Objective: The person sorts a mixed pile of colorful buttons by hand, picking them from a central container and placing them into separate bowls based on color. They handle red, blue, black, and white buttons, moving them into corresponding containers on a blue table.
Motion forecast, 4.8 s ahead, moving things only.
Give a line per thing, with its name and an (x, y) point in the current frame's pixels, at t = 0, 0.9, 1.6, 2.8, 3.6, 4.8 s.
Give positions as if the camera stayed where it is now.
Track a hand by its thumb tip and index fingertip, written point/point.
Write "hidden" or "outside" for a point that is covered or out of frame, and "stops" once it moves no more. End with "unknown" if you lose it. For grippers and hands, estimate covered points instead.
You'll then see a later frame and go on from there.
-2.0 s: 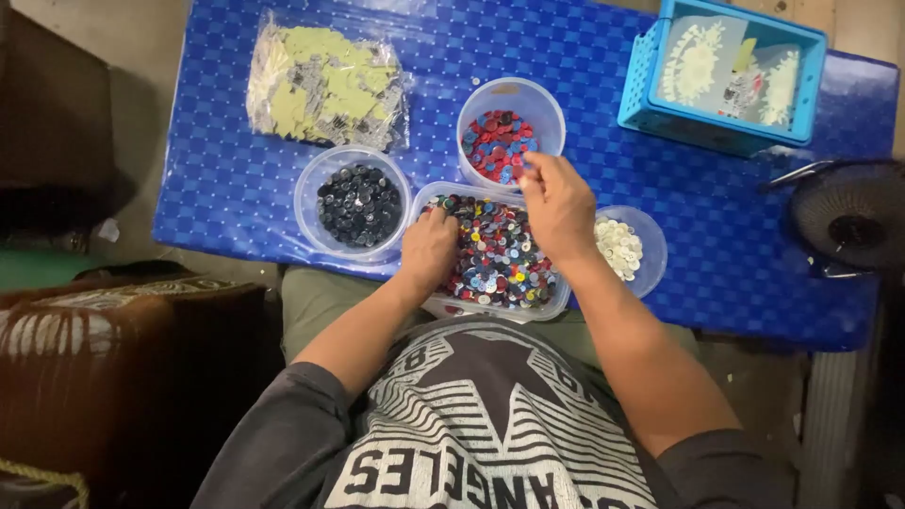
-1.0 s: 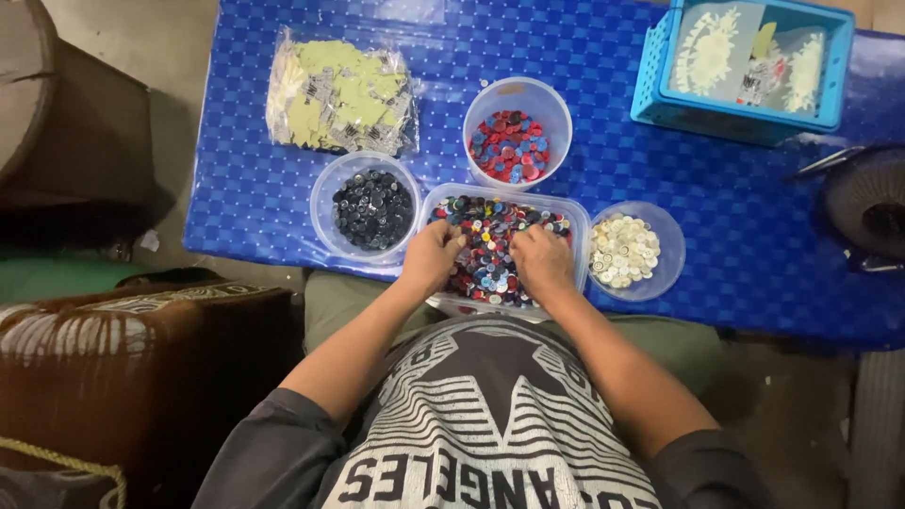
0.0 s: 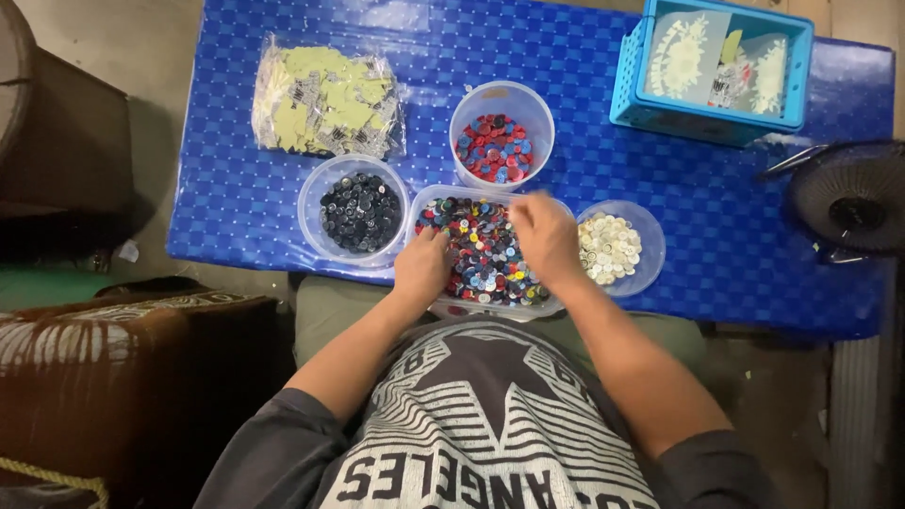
left hand: (445, 254)/(441, 250) (454, 235)/(454, 234) (490, 153)/(491, 132) (457, 227)/(460, 233) (454, 252)/(454, 243) (455, 251)/(456, 246)
right hand: (515, 212)/(513, 214) (515, 262)/(516, 254) (513, 262)/(515, 252) (512, 264)/(514, 255) (510, 263)/(511, 250) (499, 253)/(503, 244)

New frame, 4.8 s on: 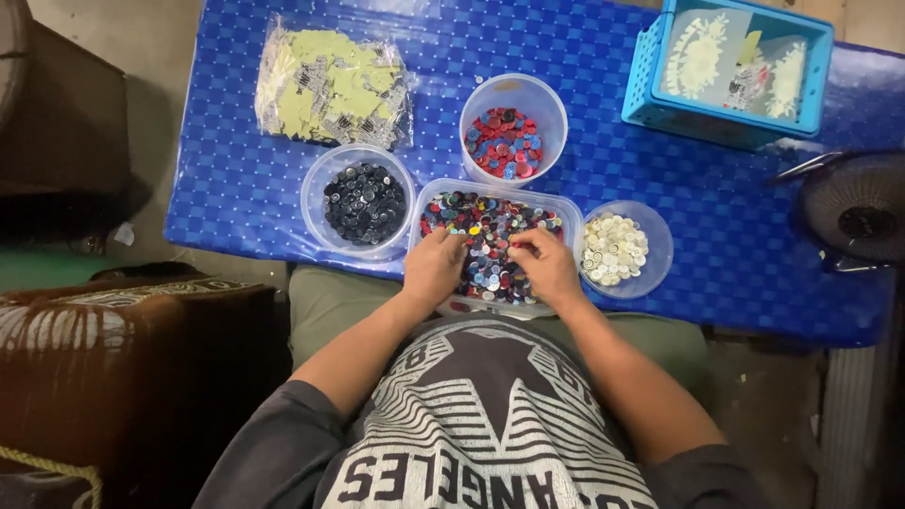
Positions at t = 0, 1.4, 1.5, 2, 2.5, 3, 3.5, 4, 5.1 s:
red button: (518, 247) (530, 203) (535, 161) hidden hidden hidden hidden hidden hidden
left hand: (462, 247)/(462, 241) (447, 219)/(442, 210) (398, 193)/(394, 185) (457, 237)/(455, 234) (480, 238)/(477, 234) (476, 239)/(468, 238) (476, 237)/(472, 238) (394, 221)/(385, 205) (471, 228)/(468, 227)
right hand: (507, 251)/(510, 242) (524, 199)/(525, 198) (540, 163)/(537, 155) (521, 244)/(516, 231) (518, 257)/(517, 247) (518, 254)/(514, 246) (501, 240)/(492, 234) (491, 245)/(492, 241) (528, 256)/(527, 248)

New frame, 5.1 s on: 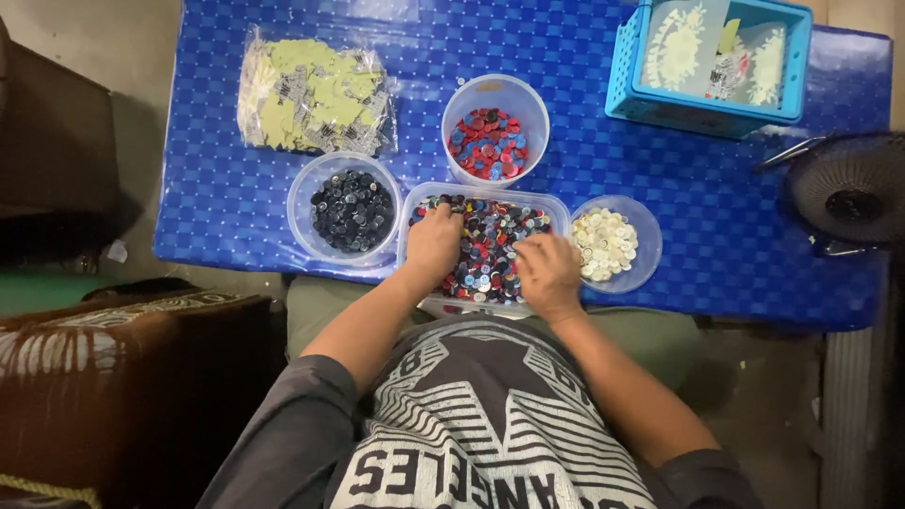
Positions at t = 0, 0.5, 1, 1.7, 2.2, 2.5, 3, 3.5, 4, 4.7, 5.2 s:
black button: hidden hidden hidden hidden (505, 253) (508, 251) (471, 248) hidden hidden hidden hidden
left hand: (458, 230)/(455, 229) (460, 236)/(454, 236) (426, 208)/(455, 223) (458, 263)/(459, 248) (461, 259)/(461, 244) (476, 256)/(476, 243) (469, 254)/(468, 246) (371, 232)/(354, 207) (416, 250)/(408, 234) (468, 245)/(467, 246) (478, 241)/(470, 242)
right hand: (515, 254)/(514, 247) (511, 258)/(511, 250) (513, 259)/(513, 251) (500, 263)/(493, 250) (508, 259)/(501, 254) (512, 252)/(505, 253) (479, 251)/(474, 258) (478, 242)/(477, 237) (486, 237)/(491, 239) (524, 179)/(523, 166) (517, 262)/(519, 254)

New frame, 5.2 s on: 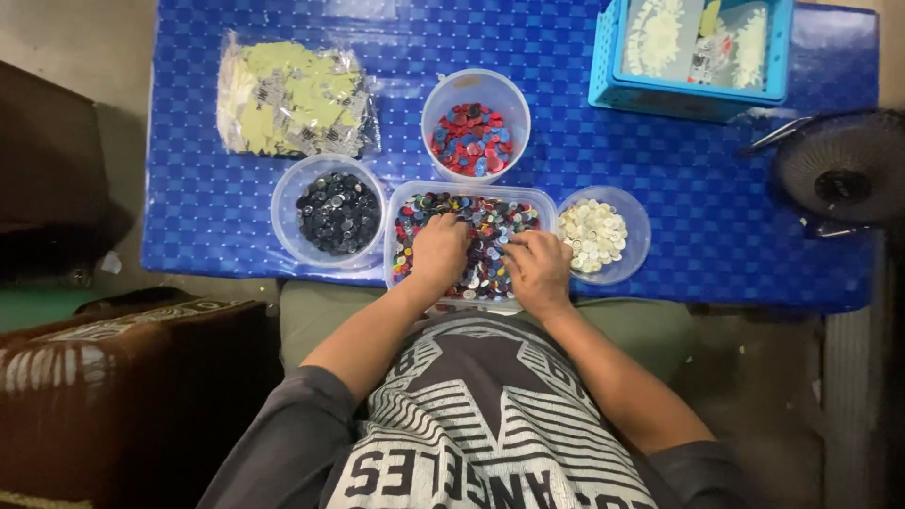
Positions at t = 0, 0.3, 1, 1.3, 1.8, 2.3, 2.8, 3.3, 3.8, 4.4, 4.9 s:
red button: hidden hidden hidden hidden hidden (493, 232) (496, 156) hidden hidden hidden hidden
left hand: (465, 238)/(457, 240) (452, 238)/(452, 236) (378, 224)/(379, 216) (373, 238)/(362, 215) (409, 250)/(401, 231) (448, 249)/(447, 234) (430, 245)/(427, 232) (427, 241)/(424, 240) (430, 219)/(426, 222) (444, 231)/(436, 228) (452, 236)/(451, 233)
right hand: (504, 258)/(506, 250) (503, 257)/(504, 250) (497, 244)/(495, 238) (472, 240)/(469, 229) (462, 235)/(468, 235) (500, 231)/(494, 239) (505, 155)/(497, 163) (483, 256)/(480, 244) (495, 253)/(496, 242) (497, 250)/(499, 242) (469, 244)/(462, 230)

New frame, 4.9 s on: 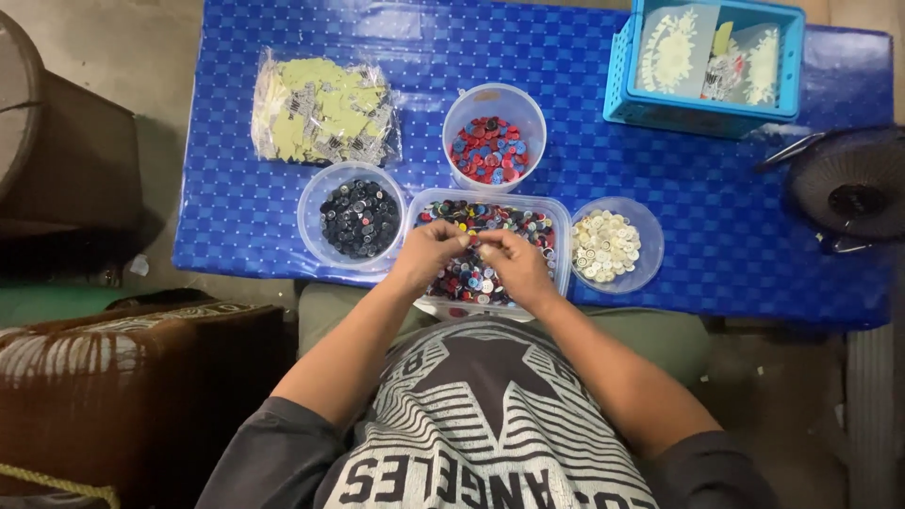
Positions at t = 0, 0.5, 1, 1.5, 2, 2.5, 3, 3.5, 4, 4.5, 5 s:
red button: (474, 240) (475, 249) (478, 253) (488, 247) (488, 248) (495, 250) (490, 248) (470, 235) (482, 147) hidden hidden
left hand: (468, 241)/(467, 239) (462, 238)/(465, 248) (465, 249)/(468, 251) (459, 247)/(459, 250) (454, 253)/(455, 256) (385, 227)/(373, 212) (483, 250)/(485, 240) (467, 238)/(468, 232) (482, 155)/(486, 146) (360, 214)/(350, 197) (316, 278)/(308, 295)
right hand: (484, 249)/(477, 236) (480, 247)/(476, 249) (480, 256)/(484, 254) (490, 251)/(493, 239) (493, 250)/(489, 240) (496, 254)/(494, 248) (500, 245)/(486, 247) (503, 257)/(495, 252) (513, 257)/(509, 253) (511, 260)/(509, 255) (502, 260)/(504, 253)

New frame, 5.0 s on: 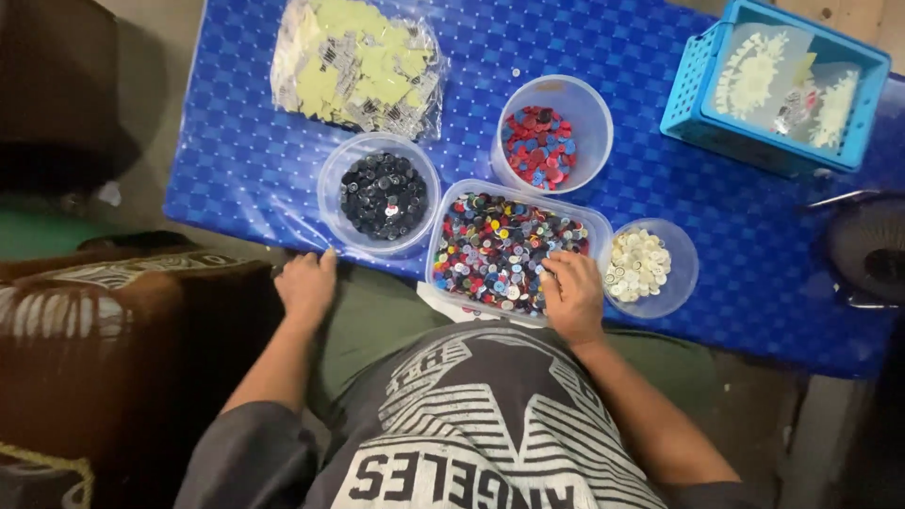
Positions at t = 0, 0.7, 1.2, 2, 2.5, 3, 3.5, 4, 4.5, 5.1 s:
small red button: (390, 211) (390, 211) (442, 221) (536, 240) hidden hidden hidden hidden hidden hidden
left hand: (331, 251)/(318, 266) (279, 235)/(282, 238) (305, 252)/(311, 256) (339, 244)/(338, 241) (516, 233)/(522, 214) (538, 240)/(537, 235) (533, 258)/(536, 245) (487, 248)/(484, 249) (490, 249)/(497, 235) (493, 244)/(499, 229)
right hand: (540, 271)/(543, 264) (378, 204)/(379, 200) (390, 196)/(395, 202) (537, 240)/(534, 235) (580, 263)/(578, 257) (568, 266)/(568, 261) (560, 269)/(555, 257) (534, 230)/(539, 201) (563, 280)/(542, 269) (517, 239)/(520, 226)

